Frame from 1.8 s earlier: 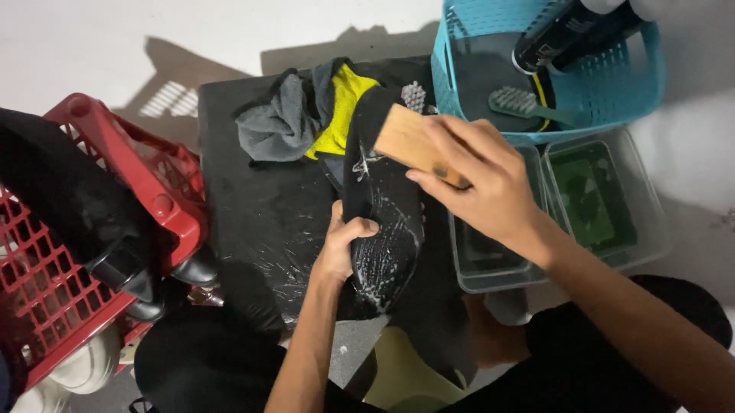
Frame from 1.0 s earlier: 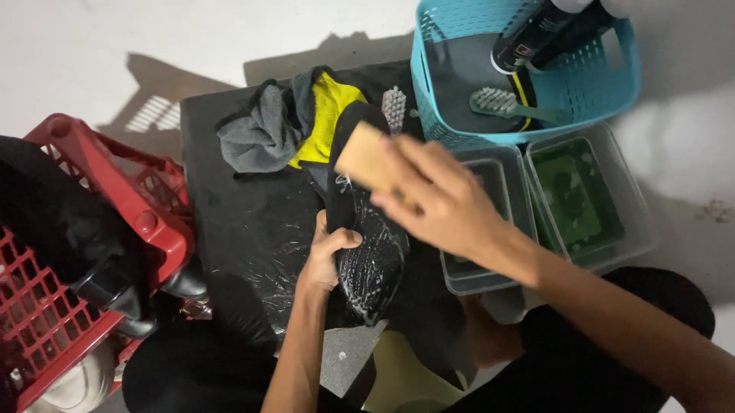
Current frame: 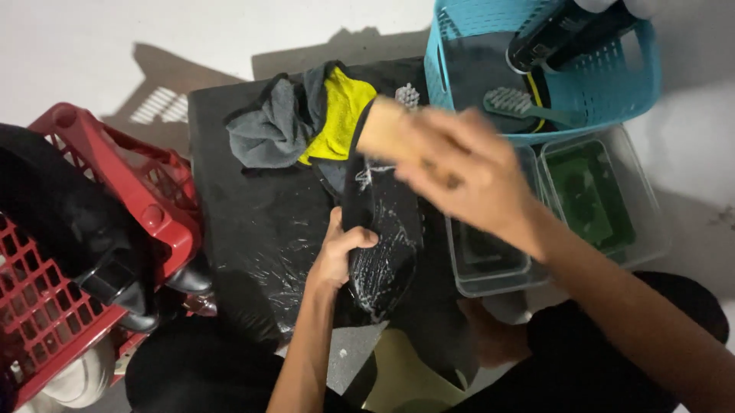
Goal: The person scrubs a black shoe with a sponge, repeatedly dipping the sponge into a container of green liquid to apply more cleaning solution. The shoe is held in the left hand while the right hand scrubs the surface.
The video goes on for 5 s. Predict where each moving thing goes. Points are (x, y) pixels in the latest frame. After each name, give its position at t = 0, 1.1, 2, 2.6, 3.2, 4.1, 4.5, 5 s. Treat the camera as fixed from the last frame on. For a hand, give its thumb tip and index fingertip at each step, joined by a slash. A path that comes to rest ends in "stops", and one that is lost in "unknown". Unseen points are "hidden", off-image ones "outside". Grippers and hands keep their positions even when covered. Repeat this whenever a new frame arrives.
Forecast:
black pointed shoe: (381, 209) (383, 214) (376, 210) (375, 214) (376, 213) (378, 214) (367, 199) (365, 204)
wooden scrub brush: (405, 140) (408, 145) (433, 143) (436, 143) (430, 125) (426, 126) (409, 234) (406, 235)
left hand: (379, 247)/(367, 221) (364, 239)/(360, 216) (353, 241)/(356, 212) (351, 242)/(358, 212) (352, 251)/(389, 199) (354, 244)/(359, 215) (333, 207)/(349, 205) (335, 206)/(353, 209)
right hand: (404, 162)/(403, 129) (419, 176)/(398, 129) (441, 180)/(429, 124) (445, 170)/(437, 131) (437, 163)/(430, 124) (424, 161)/(426, 118) (426, 258)/(392, 233) (409, 255)/(387, 228)

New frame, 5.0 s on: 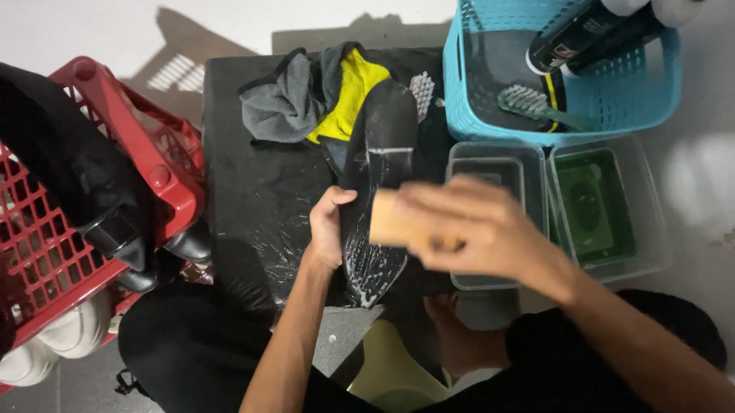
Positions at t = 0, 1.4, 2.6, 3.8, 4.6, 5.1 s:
black pointed shoe: (377, 189) (380, 198) (378, 192) (380, 183) (384, 176) (382, 196)
wooden scrub brush: (418, 221) (421, 180) (405, 179) (411, 209) (413, 198) (415, 188)
left hand: (347, 188)/(365, 193) (357, 212)/(360, 200) (360, 204)/(358, 190) (343, 191)/(352, 193) (352, 180)/(367, 183) (344, 192)/(358, 196)
right hand: (418, 243)/(400, 212) (410, 210)/(401, 158) (399, 209)/(388, 154) (418, 241)/(395, 203) (419, 224)/(394, 193) (415, 216)/(394, 182)

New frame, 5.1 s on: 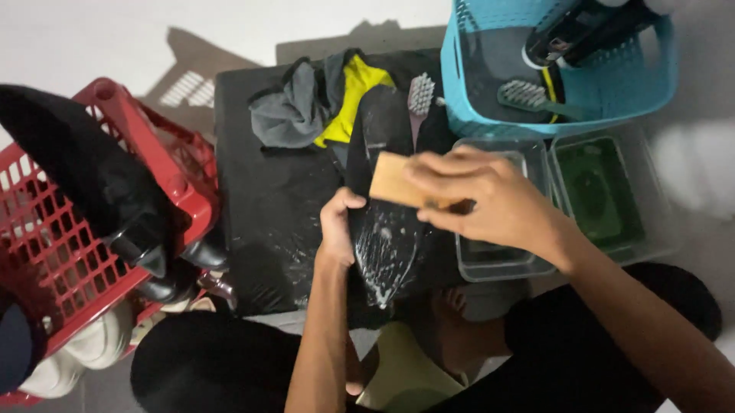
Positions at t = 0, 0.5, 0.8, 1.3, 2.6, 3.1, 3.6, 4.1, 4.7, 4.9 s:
black pointed shoe: (385, 197) (374, 193) (374, 192) (374, 195) (371, 191) (377, 195) stops
wooden scrub brush: (418, 186) (409, 191) (419, 195) (419, 187) (403, 201) (413, 185) (420, 184) (414, 190) (412, 185) (402, 201)
left hand: (348, 195)/(362, 199) (342, 204)/(346, 205) (345, 206)/(345, 208) (348, 208)/(345, 204) (342, 202)/(338, 200) (348, 206)/(348, 203) stops
right hand: (419, 212)/(398, 180) (405, 215)/(394, 180) (424, 221)/(405, 191) (422, 219)/(406, 181) (401, 234)/(385, 191) (415, 219)/(400, 164) (412, 212)/(414, 177) (413, 215)/(406, 174) (410, 208)/(406, 163) (399, 224)/(390, 181)

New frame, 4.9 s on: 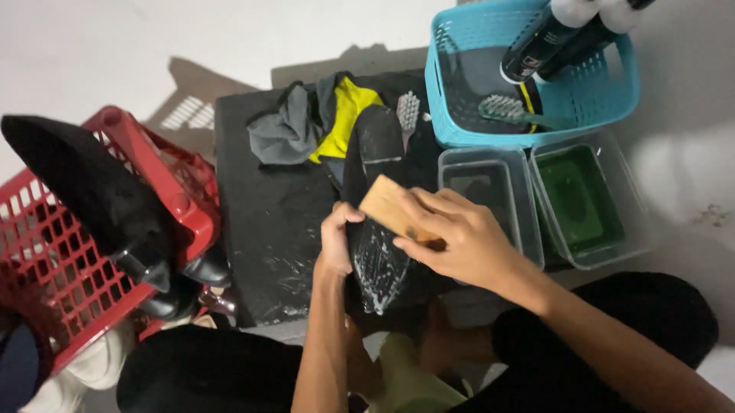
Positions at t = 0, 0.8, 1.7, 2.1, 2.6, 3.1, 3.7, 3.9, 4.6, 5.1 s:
black pointed shoe: (377, 210) (381, 209) (382, 207) (384, 210) (388, 210) (385, 215) (377, 208) (379, 206) (379, 196) (371, 189)
wooden scrub brush: (401, 212) (414, 210) (419, 207) (421, 194) (420, 217) (419, 211) (409, 228) (407, 245) (407, 232) (417, 187)
left hand: (351, 217)/(355, 218) (341, 207)/(356, 206) (344, 207)/(358, 210) (345, 208)/(361, 207) (346, 213)/(356, 214) (343, 216)/(351, 216) (334, 218)/(344, 213) (341, 216)/(351, 211) (361, 185)/(357, 174) (375, 167)/(362, 171)
right hand: (400, 234)/(389, 194) (410, 235)/(398, 191) (408, 230)/(396, 184) (410, 219)/(401, 176) (410, 241)/(398, 201) (419, 240)/(403, 196) (415, 247)/(395, 212) (418, 262)/(389, 232) (415, 251)/(391, 218) (423, 211)/(409, 174)

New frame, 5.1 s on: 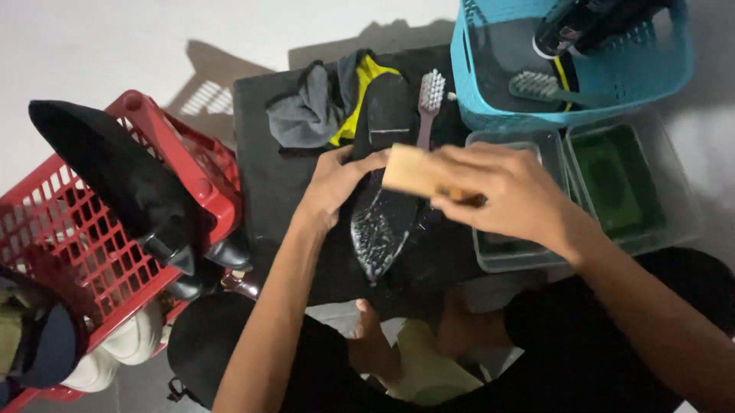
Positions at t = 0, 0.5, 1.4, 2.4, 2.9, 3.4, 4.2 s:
wooden scrub brush: (431, 176) (420, 193) (421, 199) (418, 219) (438, 231) (428, 237) (433, 219)
left hand: (389, 155)/(376, 159) (361, 146)/(369, 154) (351, 155)/(364, 153) stops
right hand: (437, 201)/(423, 162) (430, 217)/(409, 173) (424, 225)/(419, 188) (426, 238)/(421, 204) (456, 252)/(444, 211) (442, 261)/(428, 219) (440, 248)/(425, 195)

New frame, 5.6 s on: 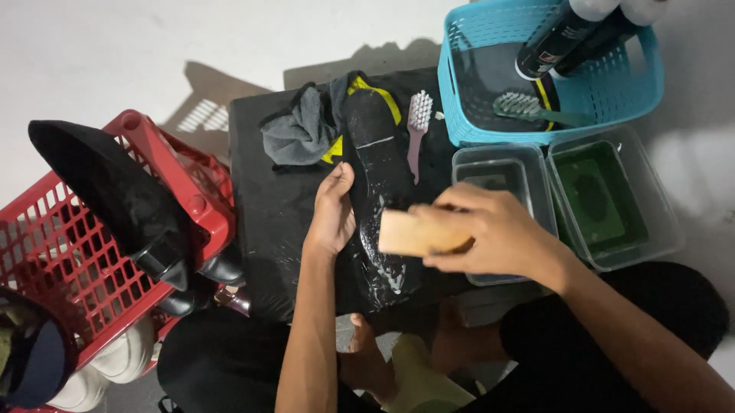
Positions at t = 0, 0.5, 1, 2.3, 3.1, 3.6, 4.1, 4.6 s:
wooden scrub brush: (424, 234) (434, 244) (425, 244) (414, 175) (403, 220) (415, 184) (425, 187) (424, 157)
left hand: (348, 159)/(362, 159) (347, 162)/(361, 159) (349, 160)/(366, 156) (363, 166)/(367, 148) (364, 169)/(364, 149) (362, 168)/(365, 149) (367, 172)/(369, 150) (367, 174)/(368, 151)
right hand: (427, 264)/(425, 215) (446, 272)/(437, 229) (440, 268)/(420, 223) (420, 199)/(417, 152) (414, 249)/(402, 202) (416, 216)/(427, 179) (424, 218)/(433, 177) (418, 182)/(434, 141)

